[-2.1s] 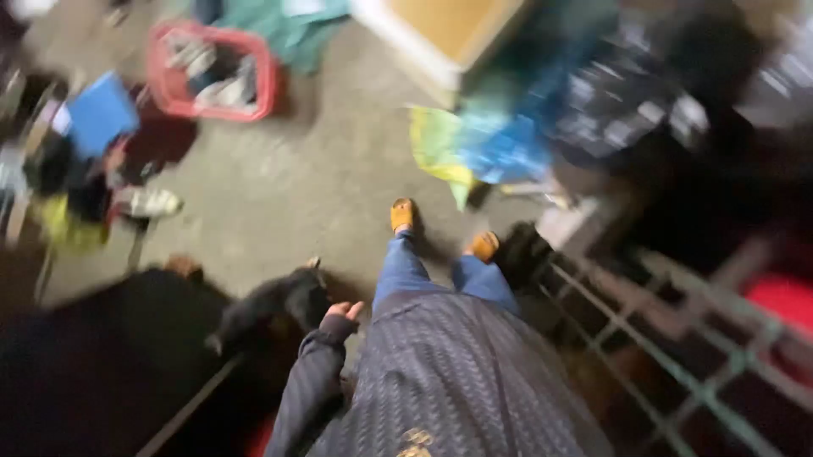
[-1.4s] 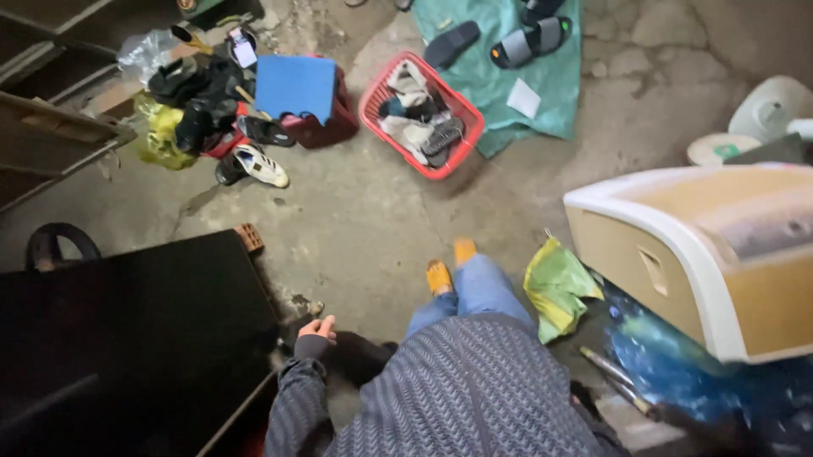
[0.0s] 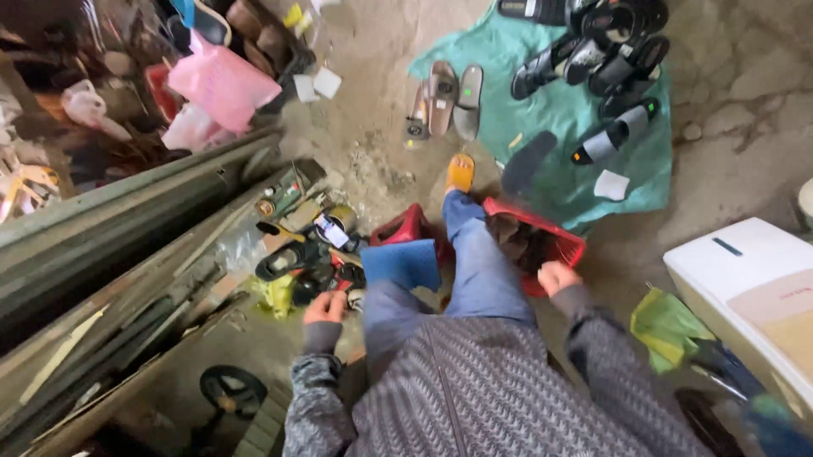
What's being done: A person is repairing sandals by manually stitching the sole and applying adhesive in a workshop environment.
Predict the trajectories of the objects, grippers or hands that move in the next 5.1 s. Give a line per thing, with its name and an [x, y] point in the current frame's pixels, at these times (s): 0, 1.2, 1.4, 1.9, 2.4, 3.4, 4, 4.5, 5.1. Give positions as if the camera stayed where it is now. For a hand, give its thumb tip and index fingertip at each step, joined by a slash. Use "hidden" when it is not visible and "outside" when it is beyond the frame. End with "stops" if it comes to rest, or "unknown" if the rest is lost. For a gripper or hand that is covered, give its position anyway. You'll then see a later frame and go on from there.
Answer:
white towel: [502, 235] [502, 235] [502, 235] [502, 235] [502, 235] [535, 267] [435, 191] [445, 213] [445, 213]
left hand: [344, 299]/[343, 301] [362, 146]/[358, 136] [366, 159]/[360, 147] [348, 190]/[352, 183] [380, 208]/[381, 202] [458, 233]/[467, 218] [389, 219]/[390, 217] [374, 221]/[376, 214] [362, 204]/[351, 190]
right hand: [537, 273]/[541, 267] [411, 154]/[417, 158] [410, 142]/[415, 142] [502, 227]/[504, 222] [511, 259]/[513, 256] [550, 273]/[551, 268] [498, 191]/[498, 179] [515, 255]/[515, 259] [511, 179]/[511, 190]

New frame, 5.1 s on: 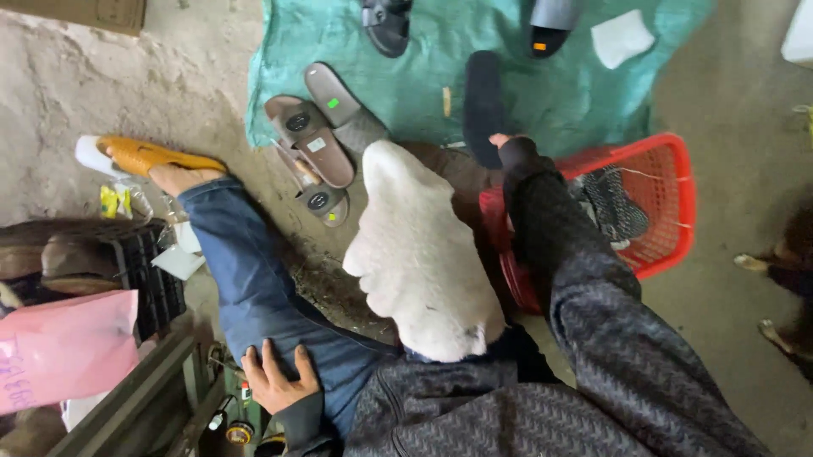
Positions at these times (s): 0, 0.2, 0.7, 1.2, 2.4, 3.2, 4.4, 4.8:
grey slide sandal with dark sole: [484, 108] [476, 103] [333, 272] outside [421, 262] [340, 223] [462, 350] [406, 352]
wooden-handled stitching awl: [301, 166] [301, 166] [301, 166] [301, 166] [301, 166] [306, 164] outside outside
left hand: [299, 347]/[266, 341] [293, 344]/[262, 337] [323, 402]/[177, 324] outside [457, 357]/[475, 334] [318, 167]/[316, 169] outside/[410, 440] outside/[345, 440]
right hand: [489, 135]/[502, 147] [476, 134]/[482, 145] [428, 239]/[416, 213] [440, 340]/[405, 299] [504, 308]/[507, 339] [318, 241]/[348, 240] [536, 356]/[523, 334] [471, 343]/[464, 332]

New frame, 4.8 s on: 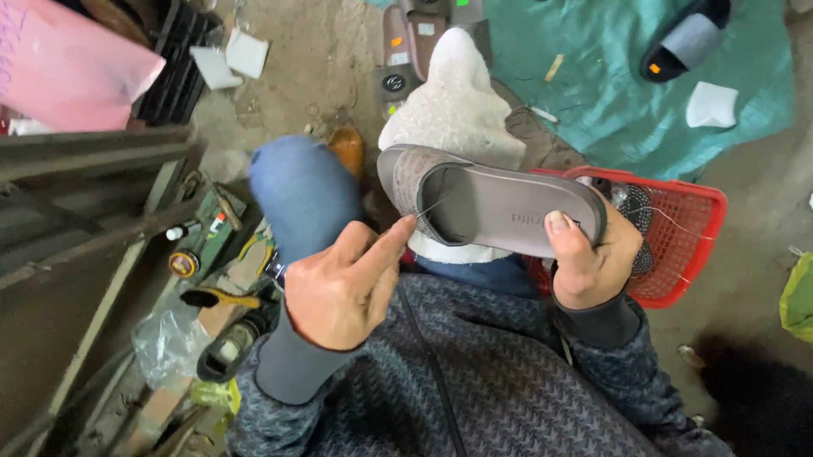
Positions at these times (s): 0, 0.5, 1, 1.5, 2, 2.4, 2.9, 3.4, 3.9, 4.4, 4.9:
grey slide sandal with dark sole: [489, 201] [436, 175] [485, 199] [492, 204] [465, 184] [418, 202] [466, 157] [461, 158] [430, 177] [390, 221] [395, 217]
wooden-handled stitching awl: [415, 218] [366, 190] [370, 174] [378, 169] [381, 173] [373, 196] [399, 167] [404, 166] [384, 175] [354, 193] [358, 191]
left hand: [385, 256]/[415, 232] [351, 235]/[380, 198] [358, 220]/[387, 185] [367, 219]/[393, 184] [364, 213]/[393, 186] [339, 224]/[365, 200] [365, 202]/[385, 181] [374, 192]/[395, 176] [373, 194]/[386, 177] [342, 207]/[346, 199] [345, 206]/[352, 206]
right hand: [562, 216]/[551, 209] [496, 182]/[484, 164] [537, 198]/[528, 202] [554, 201]/[548, 209] [481, 217]/[489, 167] [423, 301]/[426, 196] [446, 196]/[441, 163] [446, 195]/[443, 161] [430, 197]/[426, 165] [543, 127]/[554, 120] [471, 196]/[454, 202]

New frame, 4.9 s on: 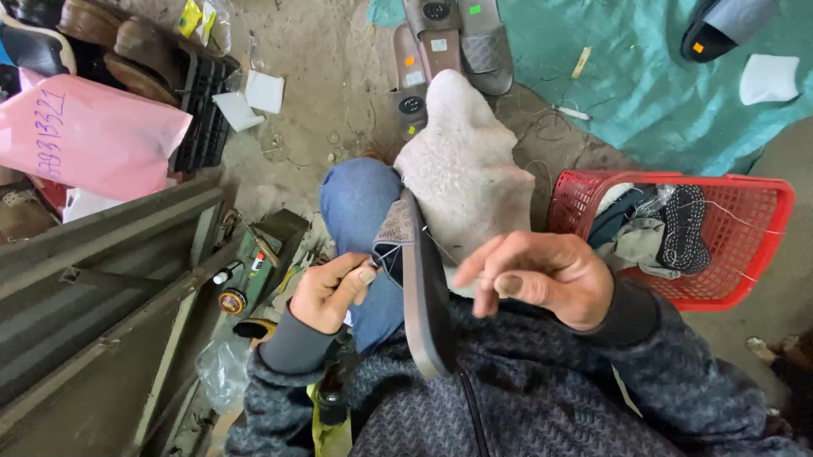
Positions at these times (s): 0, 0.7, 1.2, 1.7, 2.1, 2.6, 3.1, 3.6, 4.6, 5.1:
grey slide sandal with dark sole: [417, 282] [409, 287] [398, 289] [414, 291] [378, 309] [423, 293] [433, 278] [448, 263] [448, 273] [483, 247]
wooden-handled stitching awl: [377, 260] [378, 255] [356, 268] [347, 304] [332, 306] [357, 300] [415, 301] [393, 300] [445, 316] [474, 302]
left hand: [367, 269]/[374, 265] [385, 258]/[377, 220] [383, 272]/[341, 256] [370, 310]/[333, 293] [353, 291]/[342, 314] [375, 288]/[386, 283] [402, 281]/[393, 270] [400, 292]/[406, 282] [461, 319]/[473, 317] [477, 310]/[483, 300]
right hand: [490, 278]/[472, 289] [439, 251]/[420, 223] [426, 256]/[409, 251] [471, 277]/[450, 280] [456, 439]/[443, 344] [472, 383]/[455, 251] [472, 378]/[472, 279] [498, 345]/[492, 259] [773, 147]/[763, 194] [535, 291]/[535, 221]

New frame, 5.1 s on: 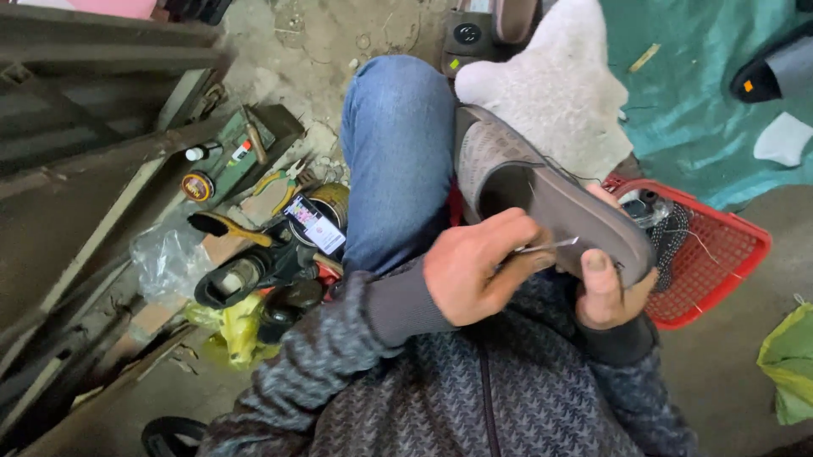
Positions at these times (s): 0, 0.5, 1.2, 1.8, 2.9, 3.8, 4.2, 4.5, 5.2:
grey slide sandal with dark sole: [549, 197] [553, 199] [527, 208] [544, 210] [532, 205] [443, 221] [465, 219] [467, 217] [435, 225]
wooden-handled stitching awl: [533, 249] [481, 209] [518, 190] [510, 191] [501, 169] [439, 179] [458, 176] [453, 178] [396, 190]
left hand: [537, 257]/[543, 250] [444, 252]/[462, 205] [474, 239]/[513, 194] [466, 230]/[502, 191] [477, 187]/[502, 174] [426, 195]/[435, 176] [444, 189]/[456, 173] [445, 188]/[453, 175] [419, 202]/[382, 186]
right hand: [593, 256]/[599, 189] [617, 235]/[595, 259] [578, 251]/[557, 275] [578, 259]/[587, 217] [562, 225]/[567, 180] [523, 171]/[544, 158] [580, 228]/[547, 230] [514, 176]/[504, 163] [517, 199]/[502, 186]

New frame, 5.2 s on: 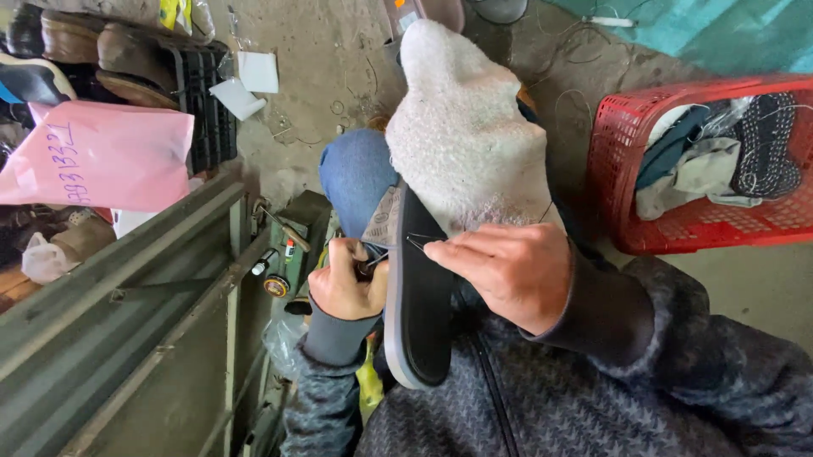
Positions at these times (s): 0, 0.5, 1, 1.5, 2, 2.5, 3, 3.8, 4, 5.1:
grey slide sandal with dark sole: [412, 282] [397, 286] [431, 267] [464, 253] [476, 236] [464, 261] [457, 257] [501, 224] [516, 207] [509, 200]
wooden-handled stitching awl: [370, 263] [329, 309] [342, 308] [422, 276] [436, 266] [399, 334] [417, 324] [446, 312] [429, 304] [451, 242]
left hand: [392, 266]/[360, 262] [347, 313]/[312, 319] [359, 292]/[358, 304] [409, 269]/[410, 251] [416, 261]/[419, 259] [419, 320]/[434, 311] [436, 315]/[447, 307] [470, 298]/[475, 292] [443, 293]/[451, 289] [434, 287]/[446, 256]
right hand: [443, 253]/[423, 249] [441, 248]/[435, 246] [530, 415]/[517, 394] [479, 384]/[465, 248] [516, 351]/[509, 237] [640, 184]/[617, 200] [547, 195]/[561, 167] [549, 299]/[539, 217] [587, 247]/[569, 225] [590, 206]/[575, 199]

